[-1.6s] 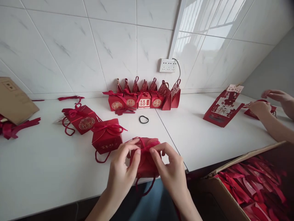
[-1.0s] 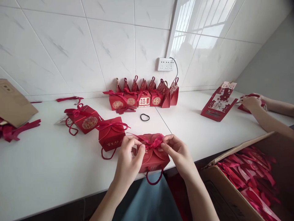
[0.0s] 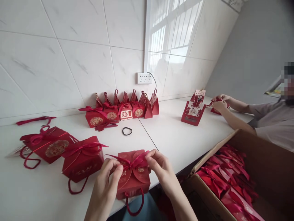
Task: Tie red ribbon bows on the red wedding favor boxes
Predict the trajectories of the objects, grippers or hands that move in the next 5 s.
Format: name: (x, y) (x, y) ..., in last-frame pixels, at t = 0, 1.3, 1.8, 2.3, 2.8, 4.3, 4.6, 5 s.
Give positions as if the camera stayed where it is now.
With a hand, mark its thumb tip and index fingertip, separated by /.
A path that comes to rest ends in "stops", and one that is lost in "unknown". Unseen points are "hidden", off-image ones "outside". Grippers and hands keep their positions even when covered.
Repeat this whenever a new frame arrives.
red favor box with ribbon bow: (133, 174) (127, 189) (127, 190) (135, 183) (131, 183) (134, 183) (131, 189) (134, 182)
left hand: (121, 164)/(119, 176) (123, 170)/(118, 183) (119, 170)/(117, 174) (136, 170)/(139, 171) (125, 166)/(125, 165) (114, 161)/(123, 160) (103, 180)/(113, 166) outside
right hand: (146, 157)/(146, 163) (132, 170)/(131, 170) (152, 153)/(150, 153) (147, 150)/(151, 154) (157, 151)/(158, 167) (145, 192)/(161, 169) (132, 204)/(157, 164) (171, 173)/(180, 156)

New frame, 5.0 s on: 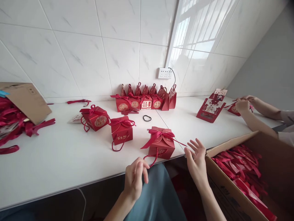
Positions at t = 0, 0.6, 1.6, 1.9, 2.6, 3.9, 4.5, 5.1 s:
red favor box with ribbon bow: (161, 144) (161, 144) (161, 144) (161, 144) (161, 144) (164, 152) (163, 151) (162, 148)
left hand: (142, 162)/(149, 172) (141, 158)/(146, 170) (145, 155)/(148, 164) (145, 155)/(147, 165) (142, 137)/(145, 148) (164, 138)/(170, 140) (165, 138)/(169, 138) (151, 137)/(149, 142)
right hand: (187, 147)/(194, 138) (180, 150)/(184, 143) (176, 155)/(181, 146) (175, 155)/(181, 147) (167, 155)/(177, 135) (177, 141)/(178, 147) (182, 155)/(187, 168) (167, 160)/(171, 128)

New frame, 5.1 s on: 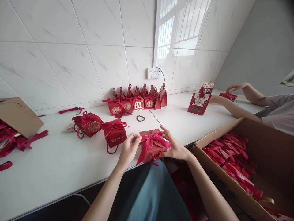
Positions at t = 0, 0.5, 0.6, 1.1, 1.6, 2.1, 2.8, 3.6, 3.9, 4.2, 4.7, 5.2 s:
red favor box with ribbon bow: (153, 145) (169, 145) (172, 145) (203, 148) outside outside outside (241, 163) (237, 166) (238, 166) hidden hidden
left hand: (142, 135)/(141, 141) (169, 167)/(175, 168) (174, 173)/(181, 174) (157, 137)/(157, 136) (213, 163)/(219, 156) (209, 162)/(213, 157) (209, 163)/(213, 158) (212, 164)/(216, 159) (213, 164)/(216, 159) (212, 164)/(216, 159) (200, 159)/(207, 151) (136, 164)/(140, 153)
right hand: (159, 155)/(160, 125) (172, 157)/(188, 134) (175, 158)/(193, 136) (200, 162)/(213, 139) outside outside outside/(293, 155) (248, 172)/(258, 162) (247, 171)/(248, 163) (288, 162)/(281, 155) (249, 154)/(251, 153) (171, 147)/(166, 138)

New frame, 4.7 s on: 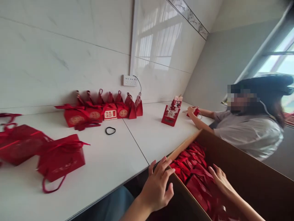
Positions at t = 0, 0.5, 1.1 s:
left hand: (169, 182)/(175, 171) (91, 205)/(99, 185) (93, 207)/(100, 188)
right hand: (208, 165)/(209, 162) (139, 172)/(135, 159) (122, 186)/(110, 170)

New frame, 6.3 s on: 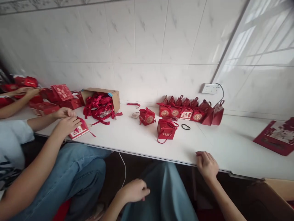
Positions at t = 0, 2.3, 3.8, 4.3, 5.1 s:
red favor box with ribbon bow: (166, 130) (166, 130) (164, 133) (174, 137) (176, 135)

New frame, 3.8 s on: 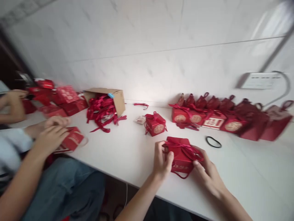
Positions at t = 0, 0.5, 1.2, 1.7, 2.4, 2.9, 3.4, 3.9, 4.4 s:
red favor box with ribbon bow: (181, 155) (199, 169) (200, 162) (207, 170) (218, 183) (212, 177) (211, 176) (220, 183) (211, 181)
left hand: (172, 152)/(168, 145) (189, 151)/(181, 156) unknown
right hand: (194, 160)/(191, 149) (217, 162)/(222, 180) (212, 169)/(222, 180) unknown

